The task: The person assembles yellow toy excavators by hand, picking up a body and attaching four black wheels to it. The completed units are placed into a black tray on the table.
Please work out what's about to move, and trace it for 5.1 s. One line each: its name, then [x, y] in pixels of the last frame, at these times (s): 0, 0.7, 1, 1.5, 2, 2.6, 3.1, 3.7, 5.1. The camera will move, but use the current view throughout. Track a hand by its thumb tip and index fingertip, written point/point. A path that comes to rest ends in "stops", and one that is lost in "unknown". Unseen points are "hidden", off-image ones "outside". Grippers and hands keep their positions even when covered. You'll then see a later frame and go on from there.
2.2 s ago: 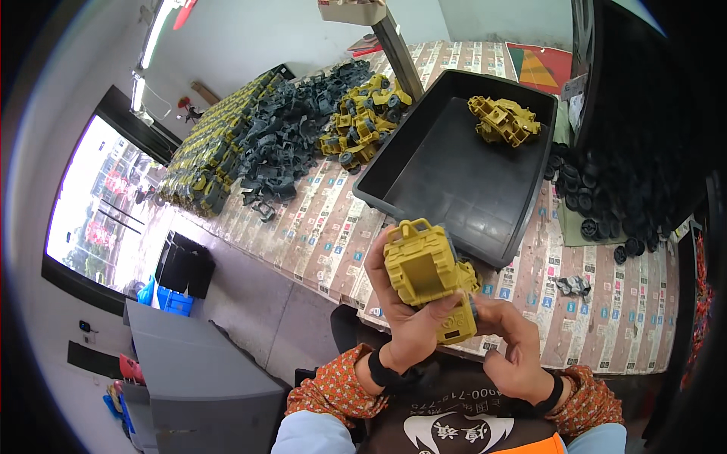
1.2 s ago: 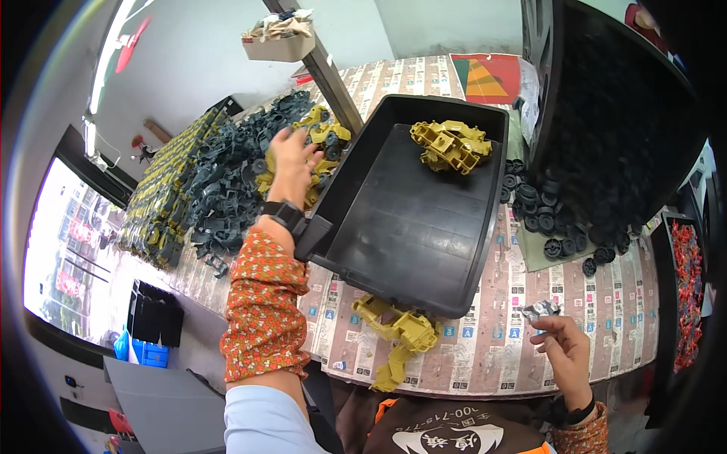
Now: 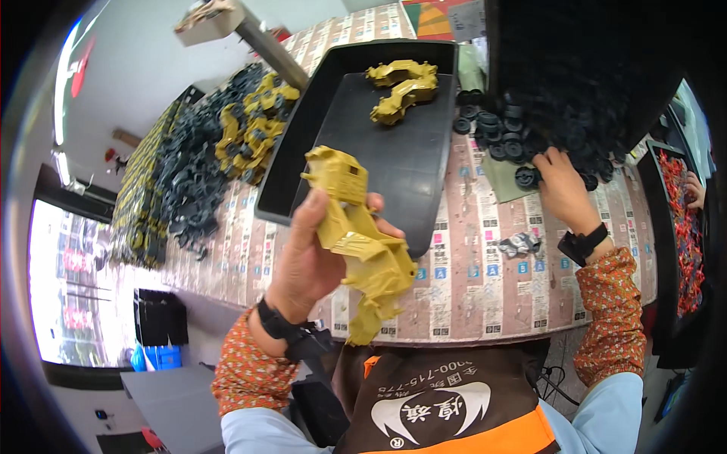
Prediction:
yellow toy excavator body: [358, 238] [393, 317] [388, 326] [415, 327] [428, 331] [452, 328] [422, 318] [383, 291] [480, 282]
black toy wheel: hidden [546, 176] [546, 176] [475, 269] [459, 289] [448, 273] [438, 259] [375, 218] hidden
black toy wheel: [526, 177] [526, 177] [526, 177] [526, 177] [526, 177] [526, 177] [521, 174] [443, 276] hidden
left hand: [306, 185]/[361, 169] [366, 278]/[406, 245] [380, 288]/[410, 262] [416, 304]/[414, 273] [444, 323]/[418, 274] [461, 334]/[444, 282] [427, 297]/[412, 258] [380, 260]/[378, 239] [416, 320]/[428, 234]
right hand: [548, 180]/[540, 165] [557, 186]/[548, 163] [560, 186]/[550, 164] [481, 286]/[475, 247] [463, 308]/[461, 268] [471, 347]/[470, 294] [528, 169]/[531, 163] [452, 285]/[443, 261] [517, 278]/[519, 252]

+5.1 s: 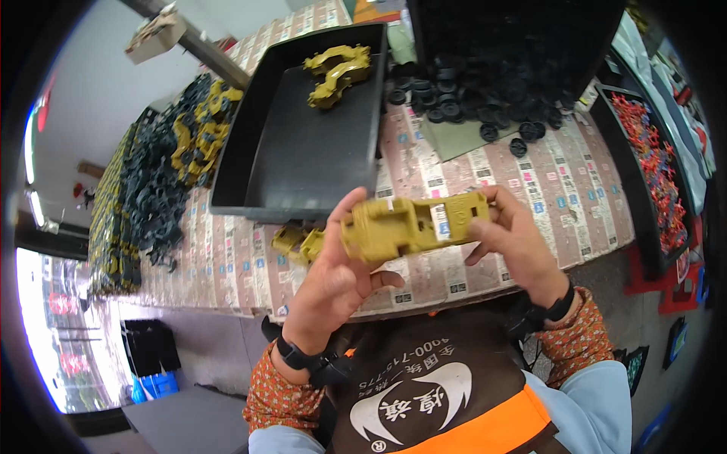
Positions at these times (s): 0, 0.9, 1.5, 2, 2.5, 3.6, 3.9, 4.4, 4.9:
yellow toy excavator body: [416, 225] [367, 241] [377, 259] [385, 259] [392, 258] [325, 230] [323, 225] [336, 231] [325, 236]
black toy wheel: [518, 148] [516, 163] [397, 215] [405, 216] hidden [317, 181] [305, 177] [323, 192] [310, 194]
black toy wheel: [488, 133] [488, 133] [488, 133] [488, 133] [488, 133] [499, 141] [431, 214] [398, 238] [383, 245]
left hand: [352, 272]/[364, 193] [373, 232]/[386, 210] [392, 255]/[351, 207] [399, 257]/[356, 209] [407, 262]/[364, 213] [340, 227]/[337, 203] [334, 216]/[323, 194] [355, 229]/[333, 204] [351, 236]/[314, 209]
right hand: [468, 226]/[467, 202] [514, 170]/[511, 154] [405, 227]/[391, 208] [412, 229]/[403, 208] [422, 250]/[411, 226] [498, 148]/[490, 125] [415, 234]/[407, 207] [398, 258]/[381, 228] [402, 263]/[376, 235]

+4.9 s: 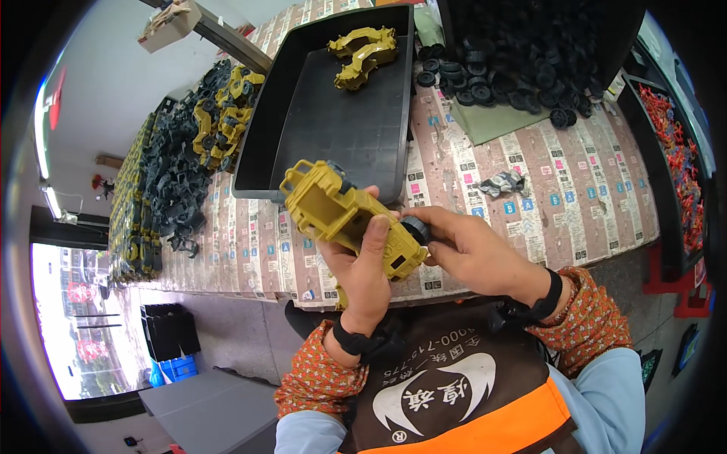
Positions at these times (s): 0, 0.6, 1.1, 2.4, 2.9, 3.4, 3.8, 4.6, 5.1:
yellow toy excavator body: [354, 220] [342, 233] [400, 258] hidden hidden hidden hidden hidden hidden
yellow toy excavator body: hidden hidden hidden [347, 236] [301, 245] [386, 237] [410, 255] [398, 273] [402, 269]
black toy wheel: [340, 176] [331, 194] [403, 209] hidden hidden hidden hidden hidden hidden
black toy wheel: hidden hidden hidden hidden hidden hidden hidden [458, 216] [430, 231]
left hand: [382, 220]/[343, 192] [362, 233]/[349, 206] [405, 275]/[362, 227] [333, 252]/[349, 210] [311, 259]/[297, 227] [352, 221]/[368, 176] [388, 227]/[408, 206] [384, 253]/[397, 221] [425, 272]/[374, 217]
right hand: [433, 249]/[407, 220] [432, 277]/[407, 219] [446, 291]/[403, 249] [525, 188]/[514, 176] [550, 56]/[559, 36] [505, 126]/[500, 94] [528, 133]/[515, 116] [465, 223]/[461, 203] [436, 245]/[429, 225]

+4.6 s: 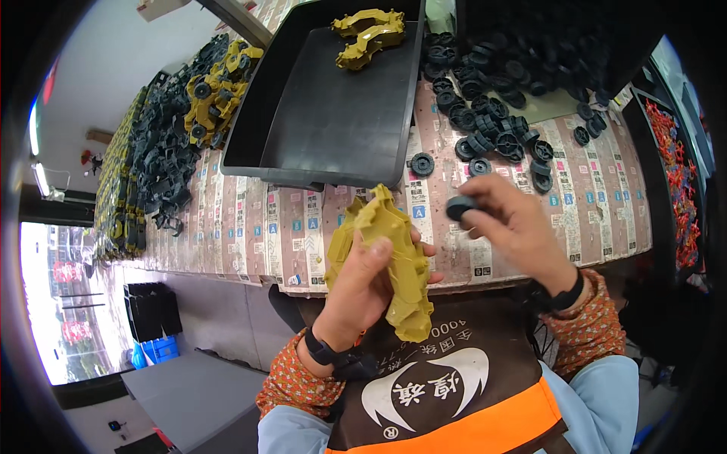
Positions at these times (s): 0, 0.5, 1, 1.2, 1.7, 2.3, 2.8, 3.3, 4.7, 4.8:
yellow toy excavator body: [398, 263] [401, 258] [405, 265] [415, 270] [393, 268] [331, 251] [335, 243] [340, 241] [398, 242] [396, 254]
black toy wheel: [460, 208] [430, 221] hidden hidden hidden [328, 200] [332, 194] [331, 194] [425, 291] [400, 311]
black toy wheel: [421, 165] [421, 165] [421, 165] [421, 165] [420, 164] [406, 226] [392, 268] [383, 274] [336, 242] [343, 228]
left hand: [382, 240]/[395, 208] [423, 263]/[372, 202] [428, 267]/[385, 207] [431, 277]/[402, 220] [405, 263]/[350, 199] [326, 237]/[342, 223] [337, 229]/[340, 208] [346, 229]/[331, 211] [364, 236]/[380, 199] [365, 235]/[396, 207]
right hand: [467, 215]/[464, 194] [435, 236]/[429, 214] [439, 257]/[429, 229] [448, 269]/[434, 241] [446, 178]/[442, 160] [436, 238]/[413, 198] [419, 282]/[401, 237] [418, 288]/[399, 248] [485, 174]/[497, 160] [474, 179]/[484, 165]

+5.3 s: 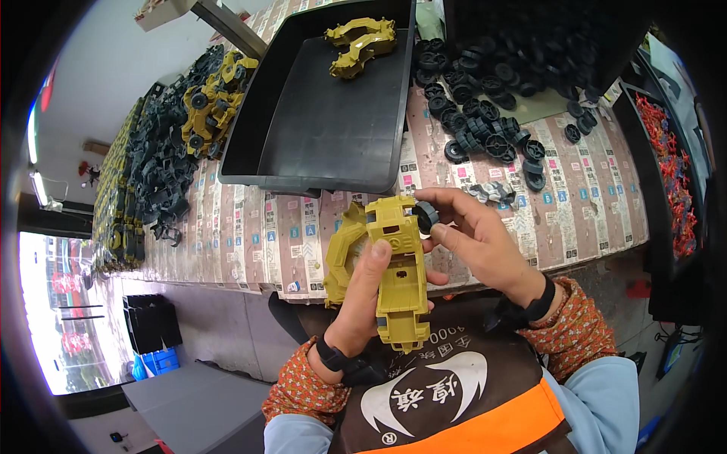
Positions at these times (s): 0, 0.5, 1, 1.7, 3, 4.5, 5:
yellow toy excavator body: [399, 270] [404, 274] [415, 277] [397, 277] [381, 283] [336, 248] [342, 251]
black toy wheel: [370, 217] [375, 225] [385, 239] hidden hidden hidden hidden
black toy wheel: [426, 216] [431, 221] [425, 221] [416, 222] [401, 230] [324, 189] [333, 196]
left hand: [381, 238]/[411, 229] [390, 249]/[410, 238] [419, 263]/[410, 230] [384, 248]/[405, 242] [382, 272]/[385, 227] [325, 231]/[338, 214] [347, 243]/[339, 222]
right hand: [435, 232]/[419, 197] [435, 237]/[428, 206] [445, 272]/[427, 229] [441, 244]/[429, 214] [450, 207]/[443, 187] [412, 283]/[394, 251] [410, 279]/[394, 248]

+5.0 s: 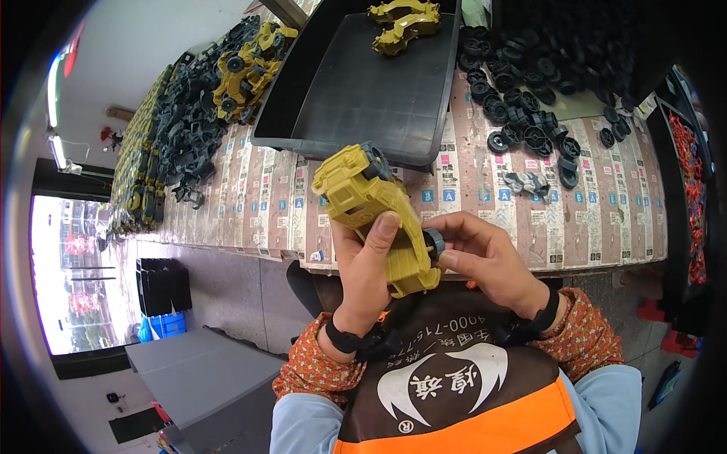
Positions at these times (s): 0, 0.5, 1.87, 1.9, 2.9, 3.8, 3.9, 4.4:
yellow toy excavator body: [377, 220] [376, 221] [292, 223] [278, 216] hidden hidden hidden hidden
yellow toy excavator body: [406, 33] [406, 33] [406, 33] [406, 33] [414, 20] [354, 68] [333, 97] [329, 154]
black toy wheel: [433, 244] [435, 241] [331, 229] [312, 218] hidden hidden hidden hidden
black toy wheel: hidden hidden hidden hidden hidden [565, 152] [557, 143] [594, 156]
left hand: [385, 212]/[377, 191] [394, 219]/[366, 189] [278, 210]/[291, 194] [255, 201]/[277, 189] [408, 38]/[401, 15] [338, 70]/[357, 40] [297, 87]/[327, 66] [297, 136]/[330, 105]
right hand: [442, 258]/[427, 225] [446, 254]/[431, 224] [424, 274]/[399, 256] [426, 271]/[402, 255] [518, 245]/[506, 232] [571, 158]/[581, 155] [559, 147]/[570, 147] [595, 163]/[604, 157]

